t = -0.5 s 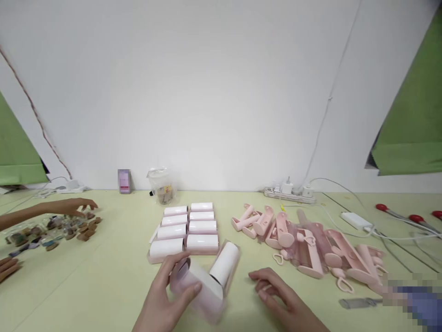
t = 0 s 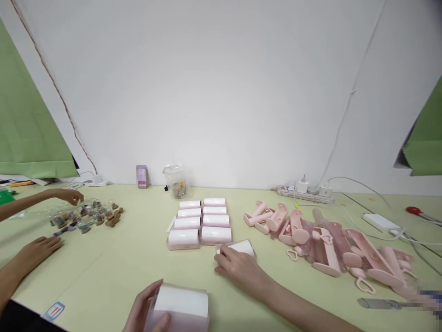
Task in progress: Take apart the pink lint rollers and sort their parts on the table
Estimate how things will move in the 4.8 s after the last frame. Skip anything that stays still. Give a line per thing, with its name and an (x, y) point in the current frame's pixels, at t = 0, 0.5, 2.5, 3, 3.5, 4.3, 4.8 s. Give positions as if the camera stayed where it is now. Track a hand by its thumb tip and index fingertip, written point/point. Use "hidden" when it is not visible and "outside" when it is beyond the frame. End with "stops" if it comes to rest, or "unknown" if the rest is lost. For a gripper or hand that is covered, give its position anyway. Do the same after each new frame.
white lint roll: (202, 279) (186, 291) (287, 284) (285, 287) (273, 266) (284, 278) (254, 271)
white lint roll: (238, 249) (219, 251) stops
translucent pink roller cover: (197, 294) (180, 310) (272, 249) stops
translucent pink roller cover: (250, 255) (217, 261) stops
pink roll end plug: hidden hidden (274, 267) (278, 278) (251, 248) hidden hidden
right hand: (219, 270)/(217, 264) (231, 258)/(222, 245) unknown

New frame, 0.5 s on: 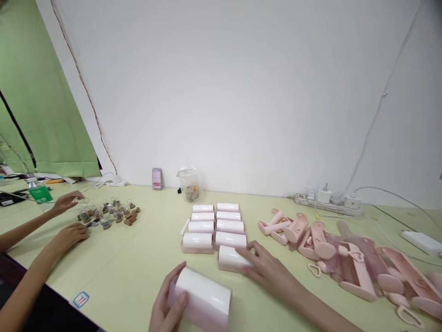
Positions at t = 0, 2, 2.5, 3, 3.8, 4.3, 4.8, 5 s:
white lint roll: (203, 294) (312, 300) (309, 303) (295, 279) (306, 295) (272, 283) (257, 256) (263, 254)
translucent pink roller cover: (198, 313) (294, 261) stops
pink roller frame: hidden hidden hidden hidden hidden hidden (314, 216) (312, 276)
pink roll end plug: hidden (297, 280) (301, 292) (269, 257) hidden hidden hidden hidden
left hand: (189, 280)/(186, 262) (292, 282)/(296, 266) (309, 306)/(311, 282) (280, 273)/(281, 248) unknown

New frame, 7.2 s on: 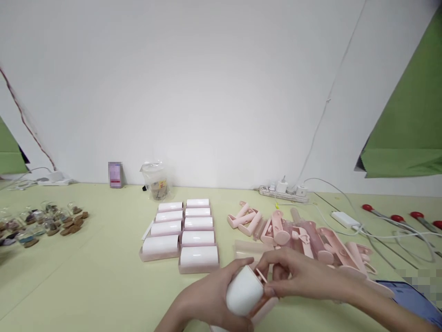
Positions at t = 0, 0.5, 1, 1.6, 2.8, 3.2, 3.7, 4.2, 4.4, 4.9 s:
white lint roll: (244, 291) (243, 281) (244, 284) (234, 289) (232, 283) (226, 281) (230, 283) outside (252, 330) (247, 329)
pink roller frame: (264, 304) (258, 280) (258, 279) (250, 287) (245, 279) (241, 277) (240, 271) (276, 320) (247, 322) (252, 314)
translucent pink roller handle: hidden hidden hidden hidden (274, 258) (274, 267) (271, 270) (294, 291) (260, 283) (245, 285)
left hand: outside/(253, 263) (265, 295)/(260, 262) (239, 259)/(258, 267) (240, 264)/(256, 280) (235, 256)/(240, 261) (234, 255)/(228, 256) (249, 288)/(240, 271) outside/(266, 260) (271, 301)/(268, 270) (262, 290)/(254, 292)
right hand: (265, 290)/(257, 277) (264, 282)/(251, 259) (268, 291)/(250, 270) (292, 224)/(293, 224) (284, 249)/(282, 243) (277, 265)/(274, 260) (274, 260)/(271, 264) (276, 278)/(281, 269) (259, 278)/(252, 257) (294, 237)/(293, 236)

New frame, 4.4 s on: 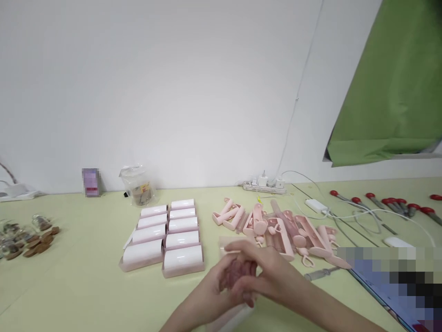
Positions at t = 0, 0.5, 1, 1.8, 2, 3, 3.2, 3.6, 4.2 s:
white lint roll: (231, 322) (227, 322) outside hidden hidden hidden (230, 218) (212, 191) (215, 192)
pink roller frame: (227, 315) (232, 307) (204, 319) (254, 319) (263, 320) (237, 219) (233, 206) (212, 186) (215, 187)
translucent pink roller handle: (239, 276) (225, 280) (232, 285) (256, 277) (258, 280) (257, 274) (241, 182) (213, 177) (216, 178)
pink cap with heart loop: hidden hidden (252, 253) (257, 238) (258, 240) (263, 244) (250, 158) (215, 168) (217, 166)
left hand: (248, 292)/(248, 262) (240, 282)/(234, 285) (260, 281)/(238, 309) (279, 274)/(266, 284) (281, 274)/(267, 277) (255, 312)/(252, 250) (173, 237)/(167, 210) (164, 245)/(168, 234) (161, 243)/(164, 231)
right hand: (237, 272)/(231, 252) (273, 227)/(272, 227) (251, 266)/(240, 257) (245, 228)/(252, 244) (241, 228)/(254, 242) (254, 246)/(253, 245) (246, 164)/(239, 168) (210, 169)/(211, 165) (213, 167)/(214, 163)

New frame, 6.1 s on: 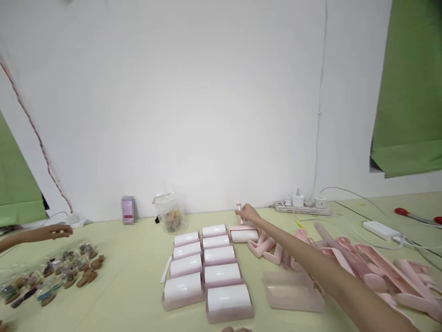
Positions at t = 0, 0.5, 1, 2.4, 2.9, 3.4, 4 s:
white lint roll: (244, 236) (290, 281) (290, 283) (240, 212) stops
white lint roll: (229, 299) (229, 299) (229, 299) (229, 299) (229, 299) (266, 318) (318, 312)
translucent pink roller cover: (293, 291) (293, 291) (294, 301) (240, 214) stops
translucent pink roller cover: (230, 314) (230, 314) (230, 314) (230, 314) (230, 314) (252, 328) (303, 296)
pink roller frame: (243, 228) (286, 266) (288, 267) (241, 207) stops
translucent pink roller handle: (241, 218) (287, 244) (289, 247) (238, 196) stops
pink cap with heart loop: (239, 207) (288, 222) (291, 225) (238, 187) stops
right hand: (236, 210)/(236, 207) (279, 238)/(280, 237) (280, 244)/(288, 245) (233, 193)/(233, 190) (228, 255)/(222, 243) (273, 308)/(261, 282) (313, 281)/(296, 288)

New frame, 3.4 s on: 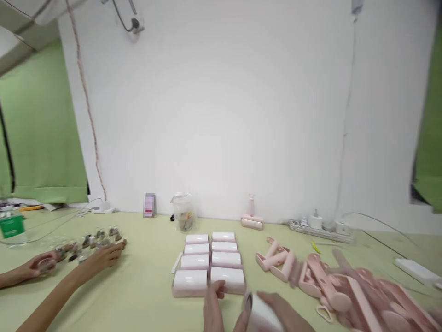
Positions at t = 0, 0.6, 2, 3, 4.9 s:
white lint roll: (264, 315) (316, 320) (321, 326) (310, 330) outside
translucent pink roller cover: (249, 314) (293, 299) hidden hidden (268, 307)
pink roll end plug: hidden hidden (283, 306) (272, 293) hidden
left hand: (238, 307)/(226, 281) (297, 279)/(282, 266) (283, 303)/(272, 290) (275, 305)/(278, 286) unknown
right hand: (273, 312)/(263, 287) (316, 295)/(298, 299) (309, 301)/(286, 296) (310, 298)/(289, 323) (317, 313)/(297, 304)

